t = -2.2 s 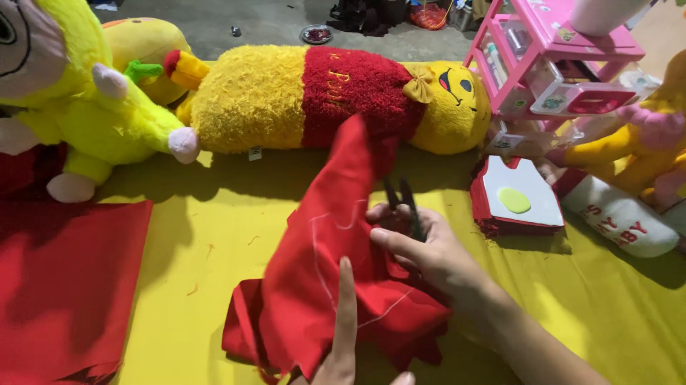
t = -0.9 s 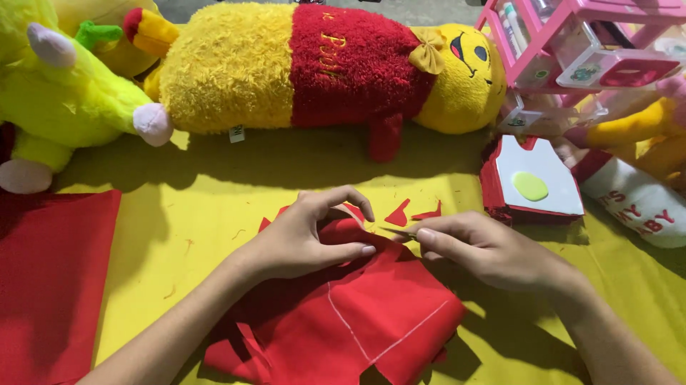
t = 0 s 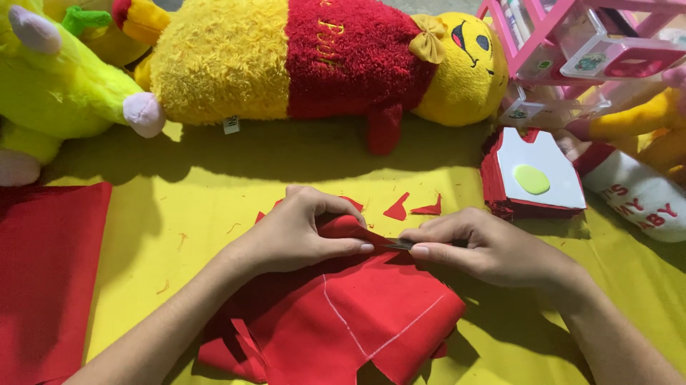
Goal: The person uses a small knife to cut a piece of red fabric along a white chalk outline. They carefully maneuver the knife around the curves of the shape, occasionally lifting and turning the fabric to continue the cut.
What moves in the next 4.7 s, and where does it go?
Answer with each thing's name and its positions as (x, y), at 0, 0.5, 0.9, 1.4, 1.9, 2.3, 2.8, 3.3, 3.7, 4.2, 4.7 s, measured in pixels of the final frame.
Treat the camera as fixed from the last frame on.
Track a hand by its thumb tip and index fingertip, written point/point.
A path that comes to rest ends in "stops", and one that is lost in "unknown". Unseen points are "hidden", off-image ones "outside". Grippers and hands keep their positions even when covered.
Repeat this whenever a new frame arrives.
left hand: (372, 248)/(363, 241) (370, 243)/(366, 238) (370, 242)/(365, 239) (369, 239)/(362, 237) (365, 238)/(362, 231) stops
right hand: (415, 253)/(400, 255) (408, 253)/(393, 254) (409, 252)/(396, 252) (407, 249)/(391, 253) (408, 248)/(397, 259) (410, 248)/(392, 249) (407, 247)/(388, 235) stops

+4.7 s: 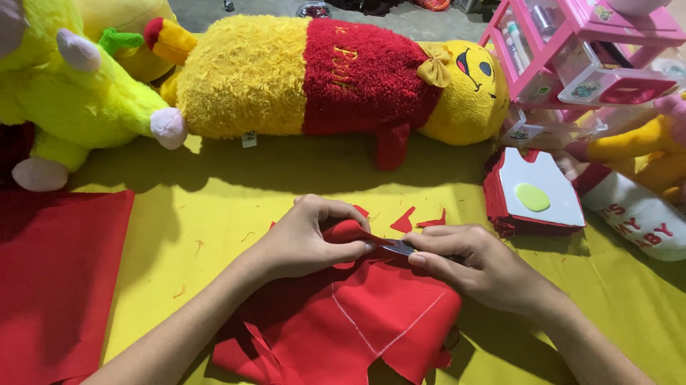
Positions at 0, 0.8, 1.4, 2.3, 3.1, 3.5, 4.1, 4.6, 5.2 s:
small black thread snips: (415, 250) (414, 249) (423, 231) (417, 244) (414, 241) stops
left hand: (371, 247)/(368, 242) (369, 245)/(367, 240) (371, 237)/(370, 235) (368, 237)/(379, 226) (364, 234)/(375, 222) (364, 232)/(375, 220) (364, 233)/(375, 222) (366, 236)/(375, 224) (367, 239)/(376, 227)
right hand: (414, 261)/(396, 243) (412, 260)/(395, 242) (427, 240)/(406, 232) (416, 248)/(387, 229) (413, 245)/(388, 225) (410, 246)/(388, 229) (408, 245)/(386, 230) stops

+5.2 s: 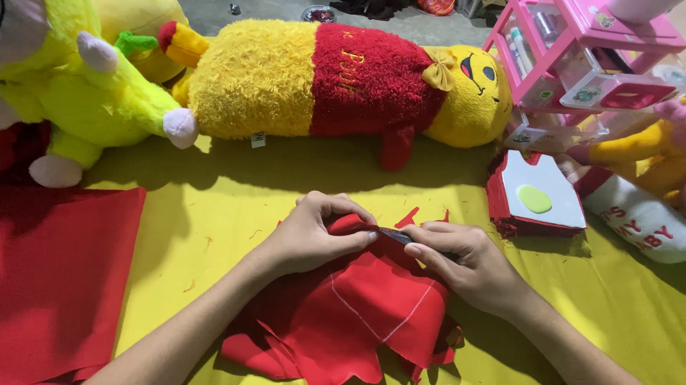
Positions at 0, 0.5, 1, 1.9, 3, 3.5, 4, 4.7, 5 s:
red fabric with white chalk outline: (348, 295) (348, 298) (347, 298) (347, 300) (347, 298) (347, 299) (346, 299) (356, 299) (356, 316)
small black thread snips: (414, 241) (410, 242) (409, 242) (406, 245) (402, 245) (401, 244) (402, 243) (425, 219) (424, 253)
left hand: (372, 237)/(381, 226) (373, 239)/(384, 230) (372, 242)/(383, 230) (372, 244)/(380, 239) (374, 246)/(381, 238) (373, 246)/(380, 238) (374, 247)/(380, 238) (373, 247)/(385, 240) (384, 287)/(383, 266)
right hand: (412, 247)/(390, 234) (410, 251)/(389, 230) (411, 251)/(389, 231) (405, 253)/(390, 239) (400, 251)/(391, 246) (399, 251)/(396, 252) (400, 252)/(389, 244) (429, 215)/(402, 216) (395, 279)/(386, 268)

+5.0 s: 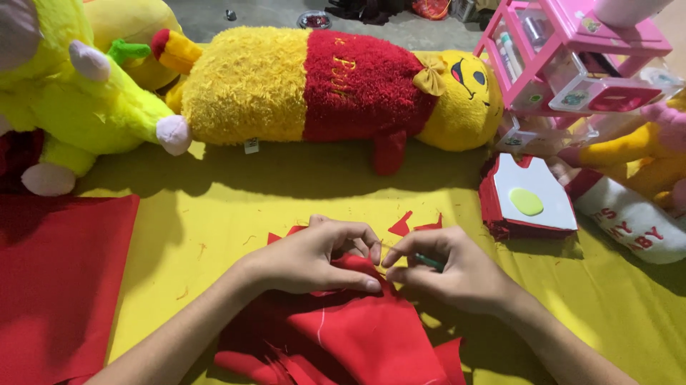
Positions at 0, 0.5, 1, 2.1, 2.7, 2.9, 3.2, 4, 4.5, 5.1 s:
red fabric with white chalk outline: (348, 321) (348, 311) (358, 265) (351, 210) (375, 234) (376, 189) (372, 194) (362, 219) (357, 228) (351, 230)
small black thread snips: (416, 257) (422, 232) (427, 220) (443, 212) (475, 197) (499, 194) (505, 192) (482, 199) (452, 223) (406, 228)
left hand: (376, 291)/(375, 270) (354, 263)/(379, 242) (360, 224)/(348, 156) (365, 212)/(341, 184) (388, 232)/(403, 258) (360, 204)/(354, 195) (360, 209)/(297, 147) (359, 221)/(362, 168) (363, 212)/(345, 196) (355, 202)/(331, 184)
right hand: (387, 283)/(378, 272) (411, 235)/(401, 241) (416, 229)/(407, 225) (416, 223)/(401, 209) (427, 210)/(450, 210) (448, 198)/(472, 200) (456, 193)/(474, 201) (438, 195)/(453, 205) (444, 223)/(412, 236) (413, 229)/(419, 263)

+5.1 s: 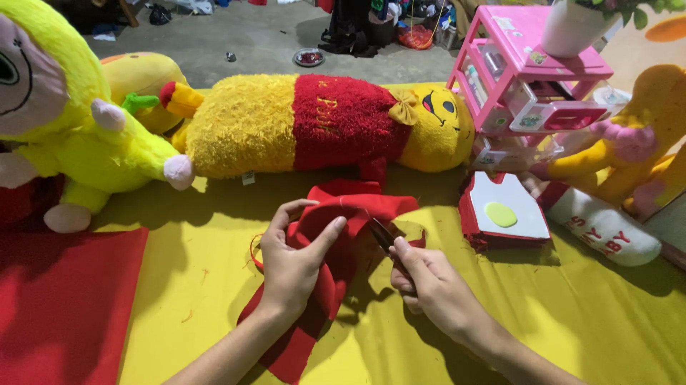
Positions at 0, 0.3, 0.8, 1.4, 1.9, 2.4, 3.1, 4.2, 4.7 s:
red fabric with white chalk outline: (338, 246) (344, 251) (341, 253) (339, 252) (339, 251) (341, 252) (342, 252) (324, 239) (325, 234)
small black thread snips: (389, 242) (393, 243) (390, 240) (388, 238) (388, 236) (390, 236) (392, 238) (403, 239) (387, 252)
left hand: (340, 220)/(319, 205) (348, 226)/(326, 209) (349, 228)/(326, 210) (348, 228)/(325, 208) (347, 227)/(324, 208) (351, 230)/(327, 209) (353, 233)/(328, 210) (328, 220)/(313, 191) (337, 243)/(330, 203)
right hand: (396, 242)/(403, 273) (396, 239)/(395, 268) (395, 241)/(396, 268) (393, 242)/(395, 269) (394, 243)/(393, 266) (395, 241)/(398, 268) (396, 242)/(401, 270) (417, 248)/(405, 275) (393, 249)/(385, 278)

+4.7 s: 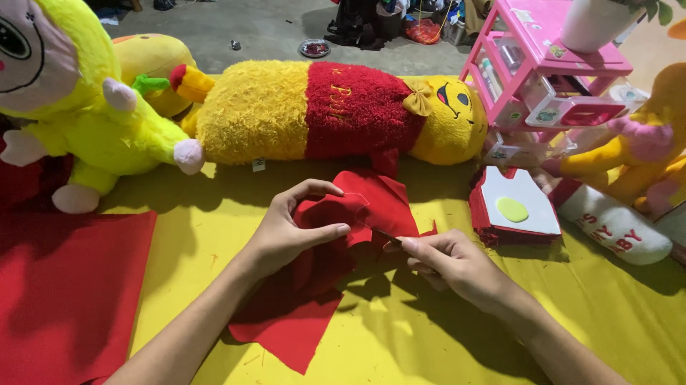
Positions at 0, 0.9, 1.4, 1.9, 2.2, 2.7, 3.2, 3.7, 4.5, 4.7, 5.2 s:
red fabric with white chalk outline: (338, 222) (343, 228) (343, 228) (344, 229) (344, 229) (345, 230) (347, 233) (346, 234) (348, 231) stops
left hand: (349, 232)/(343, 192) (358, 241)/(352, 197) (358, 243)/(352, 198) (361, 244)/(354, 204) (361, 244)/(354, 204) (361, 246)/(354, 205) (362, 251)/(358, 210) (363, 253)/(359, 211) (365, 249)/(359, 207) (364, 247)/(357, 205) (372, 249)/(363, 205)
right hand: (406, 240)/(396, 269) (409, 245)/(384, 250) (408, 248)/(387, 242) (405, 244)/(413, 273) (406, 244)/(410, 271) (404, 247)/(404, 272) (401, 248)/(420, 278) (402, 250)/(412, 278) (402, 249)/(398, 276) (404, 247)/(405, 275) (403, 246)/(416, 274)

